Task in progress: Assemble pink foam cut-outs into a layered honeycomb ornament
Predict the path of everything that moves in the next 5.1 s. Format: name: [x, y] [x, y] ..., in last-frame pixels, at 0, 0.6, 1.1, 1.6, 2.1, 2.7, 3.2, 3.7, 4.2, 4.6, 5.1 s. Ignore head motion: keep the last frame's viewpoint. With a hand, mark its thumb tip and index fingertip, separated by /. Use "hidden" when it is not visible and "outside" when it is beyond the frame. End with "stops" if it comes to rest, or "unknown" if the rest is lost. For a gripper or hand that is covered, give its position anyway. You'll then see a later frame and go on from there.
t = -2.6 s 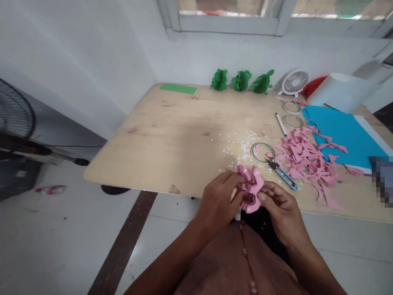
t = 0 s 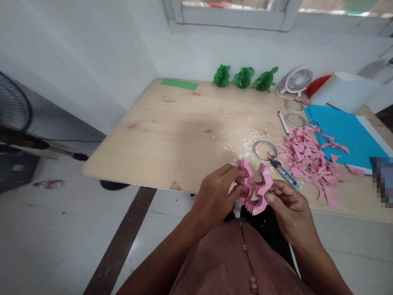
left hand: [239, 185]/[248, 180] [237, 184]/[246, 180] [239, 186]/[248, 182] [241, 187]/[250, 183] [236, 185]/[244, 181] [239, 187]/[247, 183] [240, 188]/[248, 185] [240, 190]/[249, 186] [240, 191]/[251, 187] [243, 190]/[253, 187] [244, 193]/[254, 190]
right hand: [264, 196]/[263, 183] [268, 199]/[264, 188] [264, 197]/[262, 186] [262, 197]/[260, 186] [268, 205]/[268, 191] [263, 199]/[262, 186] [260, 198]/[258, 188] stops

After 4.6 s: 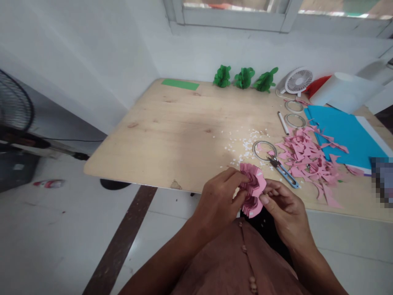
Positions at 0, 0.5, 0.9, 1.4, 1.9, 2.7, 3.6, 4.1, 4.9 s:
right hand: [260, 196]/[258, 186] [260, 196]/[258, 185] [260, 196]/[259, 186] [260, 197]/[259, 186] [261, 197]/[259, 187] [270, 196]/[260, 184] [263, 193]/[258, 185] [262, 193]/[257, 187] [263, 189]/[256, 184]

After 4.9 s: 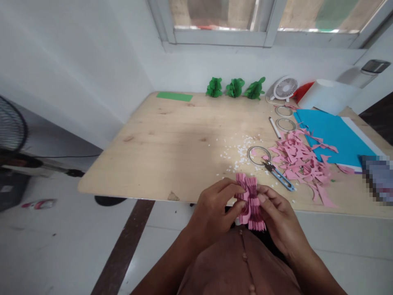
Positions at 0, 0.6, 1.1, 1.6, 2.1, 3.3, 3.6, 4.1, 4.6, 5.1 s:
right hand: [258, 194]/[251, 189] [256, 196]/[251, 191] [264, 198]/[259, 191] [262, 194]/[259, 187] [258, 196]/[258, 190] [256, 194]/[254, 191] [256, 195]/[254, 192] [256, 196]/[254, 192] [255, 196]/[255, 193] [256, 192]/[253, 188]

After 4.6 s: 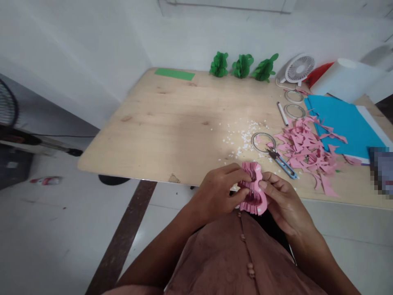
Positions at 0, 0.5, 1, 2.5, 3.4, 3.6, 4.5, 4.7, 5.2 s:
stack of pink foam cut-outs: [254, 188] [252, 184] [248, 175] [248, 166] [249, 171] [249, 172] [249, 177] [249, 177] [247, 180]
left hand: [246, 189]/[254, 186] [244, 187]/[250, 184] [244, 177]/[242, 176] [243, 169]/[240, 165] [243, 176]/[248, 171] [245, 177]/[248, 172] [247, 181]/[252, 179] [246, 181]/[252, 177] [239, 178]/[237, 172]
right hand: [259, 182]/[258, 179] [260, 178]/[257, 175] [268, 172]/[259, 171] [267, 175]/[257, 168] [255, 180]/[253, 166] [255, 181]/[254, 168] [253, 187]/[253, 173] [253, 188]/[253, 173] [247, 190]/[247, 173]

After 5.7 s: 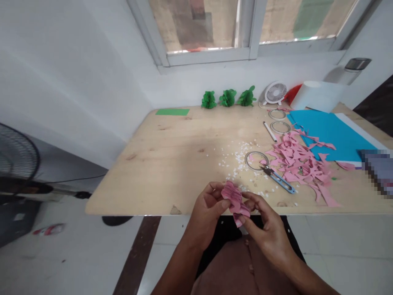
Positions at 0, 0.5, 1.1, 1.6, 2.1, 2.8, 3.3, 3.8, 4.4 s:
stack of pink foam cut-outs: [235, 202] [235, 201] [237, 203] [239, 203] [243, 205] [248, 206] [251, 200] [252, 202] [254, 204]
left hand: [232, 202]/[226, 190] [232, 196]/[223, 192] [235, 195]/[227, 192] [241, 196]/[233, 193] [243, 197]/[235, 190] [248, 197]/[246, 193] [253, 203]/[251, 197] [253, 204]/[248, 197] [256, 207]/[249, 201]
right hand: [241, 215]/[241, 195] [241, 216]/[241, 196] [244, 216]/[245, 191] [241, 215]/[240, 190] [254, 202]/[244, 200] [252, 207]/[251, 218] [251, 205]/[249, 201] [252, 209]/[250, 203] [253, 212]/[252, 205]

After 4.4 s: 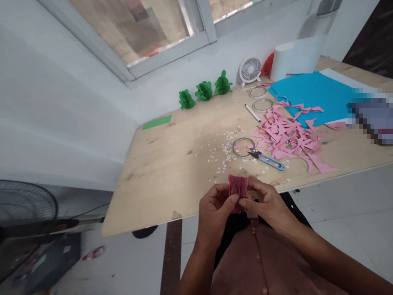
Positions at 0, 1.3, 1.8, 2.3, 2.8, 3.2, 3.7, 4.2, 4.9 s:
stack of pink foam cut-outs: [238, 193] [242, 195] [242, 195] [241, 196] [240, 199] [241, 201] [241, 202] [239, 203] [239, 208]
left hand: [239, 196]/[234, 190] [240, 199]/[237, 192] [241, 199]/[239, 191] [243, 196]/[241, 191] [242, 196]/[240, 194] [241, 200]/[240, 196] [242, 201]/[240, 196] [240, 204]/[240, 198] [236, 208]/[238, 202]
right hand: [237, 200]/[237, 194] [240, 193]/[242, 202] [238, 196]/[241, 198] [240, 198]/[241, 199] [240, 201]/[244, 202] [240, 203]/[246, 204] [239, 203]/[244, 203] [240, 204]/[243, 205] [242, 207]/[244, 206]

